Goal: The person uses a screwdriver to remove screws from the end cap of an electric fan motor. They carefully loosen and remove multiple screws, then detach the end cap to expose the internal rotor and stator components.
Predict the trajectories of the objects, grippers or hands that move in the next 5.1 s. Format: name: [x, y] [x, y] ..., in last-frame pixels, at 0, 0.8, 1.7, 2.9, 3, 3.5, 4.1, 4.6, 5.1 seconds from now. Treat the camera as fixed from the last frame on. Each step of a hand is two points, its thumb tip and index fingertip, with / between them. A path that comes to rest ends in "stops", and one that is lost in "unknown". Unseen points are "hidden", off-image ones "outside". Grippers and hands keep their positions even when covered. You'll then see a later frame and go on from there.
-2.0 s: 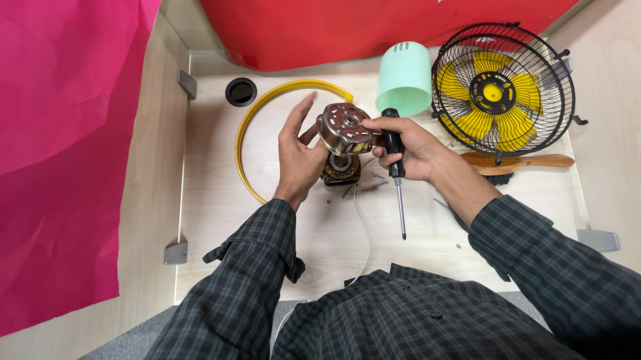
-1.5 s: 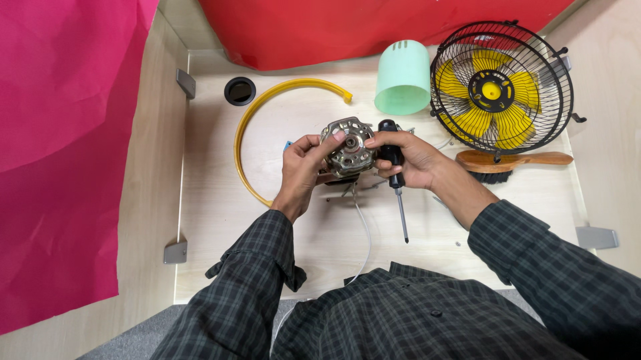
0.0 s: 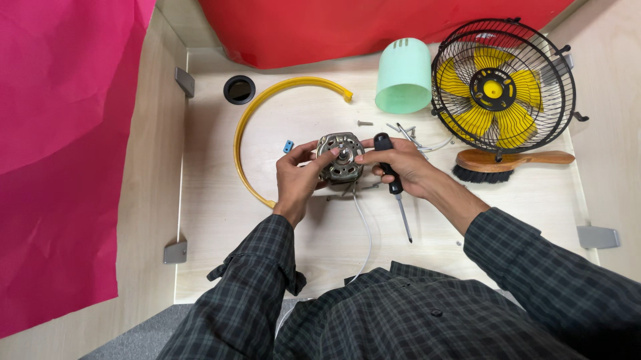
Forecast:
perforated metal motor end cap: [340, 156] [340, 156] [339, 155] [340, 157] [340, 156] [341, 157] [337, 144] [340, 149] [340, 149]
black-handled screwdriver: [394, 182] [394, 186] [397, 182] [399, 183] [399, 183] [403, 184] [403, 196] [407, 195] [400, 204]
left hand: [335, 154]/[320, 145] [334, 154]/[319, 145] [334, 157]/[318, 143] [334, 158]/[319, 150] [334, 159]/[310, 150] [335, 156]/[315, 155] [327, 143]/[329, 167] [325, 168]/[320, 174] [354, 198]/[355, 192]
right hand: [360, 161]/[359, 149] [359, 153]/[363, 152] [360, 153]/[360, 154] [359, 156]/[363, 155] [359, 156]/[363, 157] [363, 154]/[366, 158] [368, 184]/[361, 169] [371, 178]/[365, 168] [361, 195]/[359, 184]

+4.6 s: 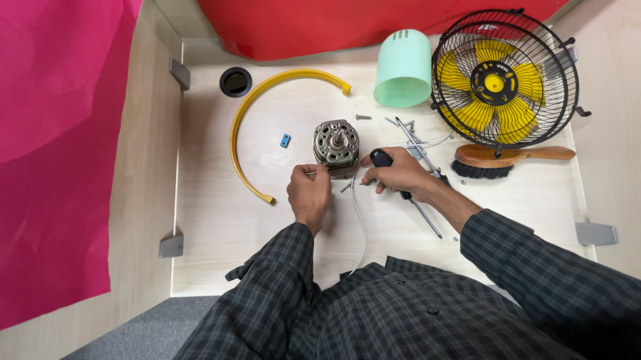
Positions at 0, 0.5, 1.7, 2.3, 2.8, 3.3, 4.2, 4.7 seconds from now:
black-handled screwdriver: [405, 192] [397, 202] [427, 196] [426, 176] [429, 178] [426, 189] [417, 183] [415, 177]
white power cable: [363, 218] [361, 217] [416, 207] [399, 194] [360, 176] [350, 180] [355, 181] [349, 184]
left hand: [323, 166]/[317, 172] [352, 196]/[353, 190] [375, 172]/[374, 175] [391, 242]/[387, 252] [325, 162]/[320, 175] [312, 170]/[309, 171] [338, 177]/[329, 180] [335, 174]/[326, 178]
right hand: [369, 175]/[362, 165] [359, 192]/[356, 181] [381, 169]/[384, 176] [398, 133]/[398, 136] [401, 142]/[401, 142] [386, 148]/[390, 157] [386, 139]/[389, 147] [386, 133]/[383, 135]

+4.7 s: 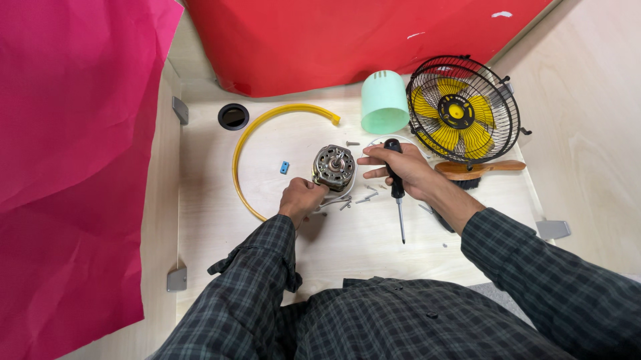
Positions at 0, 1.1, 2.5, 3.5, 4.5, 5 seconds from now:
white power cable: [340, 197] [358, 189] [343, 185] [353, 195] [354, 200] [357, 202]
left hand: [325, 190]/[317, 194] [355, 202]/[344, 203] [347, 206]/[342, 203] [351, 187]/[350, 191] [336, 178]/[326, 185] [332, 181]/[317, 162]
right hand: [370, 150]/[367, 153] [364, 152]/[362, 154] [370, 152]/[367, 153] [356, 156]/[354, 155] [355, 157]/[353, 155] [375, 166]/[375, 163]

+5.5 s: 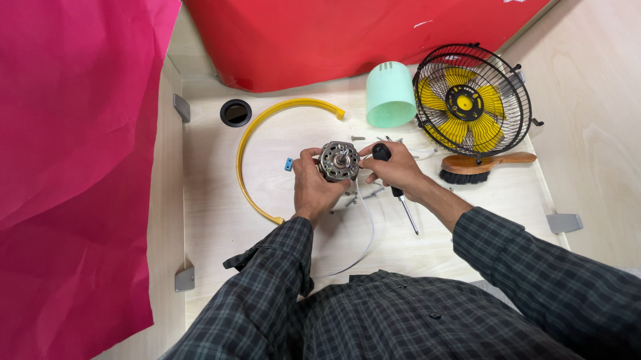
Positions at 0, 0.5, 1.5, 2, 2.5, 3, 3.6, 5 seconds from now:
black-handled screwdriver: [396, 188] [392, 182] [393, 182] [389, 181] [365, 165] [360, 165] [362, 168] [361, 153]
left hand: [351, 186]/[319, 153] [344, 175]/[325, 147] [344, 167]/[340, 159] [351, 184]/[336, 156] [351, 180]/[335, 157] [352, 179]/[335, 158] [355, 179]/[338, 155] [348, 163]/[341, 153]
right hand: [362, 164]/[360, 158] [360, 154]/[359, 150] [359, 159]/[354, 151] [354, 171]/[349, 156] [348, 173]/[346, 157] [349, 173]/[346, 160] [358, 177]/[348, 161] [355, 165]/[348, 153]

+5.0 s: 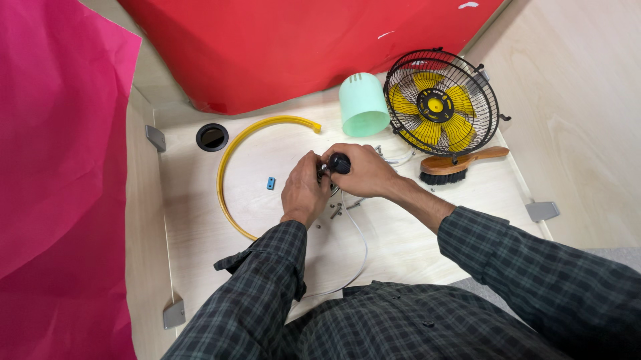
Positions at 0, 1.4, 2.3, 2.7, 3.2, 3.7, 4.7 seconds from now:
black-handled screwdriver: [339, 164] [329, 170] [336, 154] [375, 125] [348, 138] [344, 134] [328, 135]
left hand: [327, 174]/[319, 166] [327, 176]/[311, 153] [335, 185]/[310, 150] [334, 187]/[318, 164] [322, 181]/[317, 168] [332, 189]/[321, 165] [325, 187]/[318, 164]
right hand: [333, 177]/[326, 165] [332, 181]/[318, 163] [330, 164]/[323, 152] [368, 99]/[368, 105] [345, 115]/[345, 121] [330, 113]/[340, 114] [316, 126]/[323, 114]

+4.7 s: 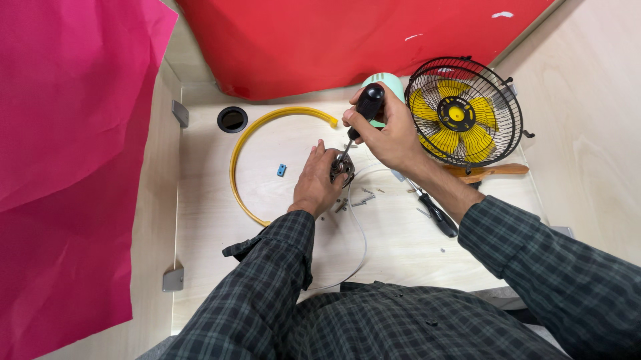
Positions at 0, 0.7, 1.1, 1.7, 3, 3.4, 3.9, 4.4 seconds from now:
left hand: [345, 178]/[340, 156] [346, 185]/[324, 145] [347, 187]/[327, 145] [348, 187]/[335, 154] [344, 187]/[326, 153] [344, 187]/[327, 154] [335, 186]/[324, 153] [316, 180]/[327, 158]
right hand: [347, 114]/[355, 104] [359, 101]/[367, 86] [355, 103]/[362, 89] [352, 104]/[359, 89] [358, 100]/[366, 83] [359, 101]/[365, 82] [360, 100]/[367, 82] [355, 102]/[362, 87]

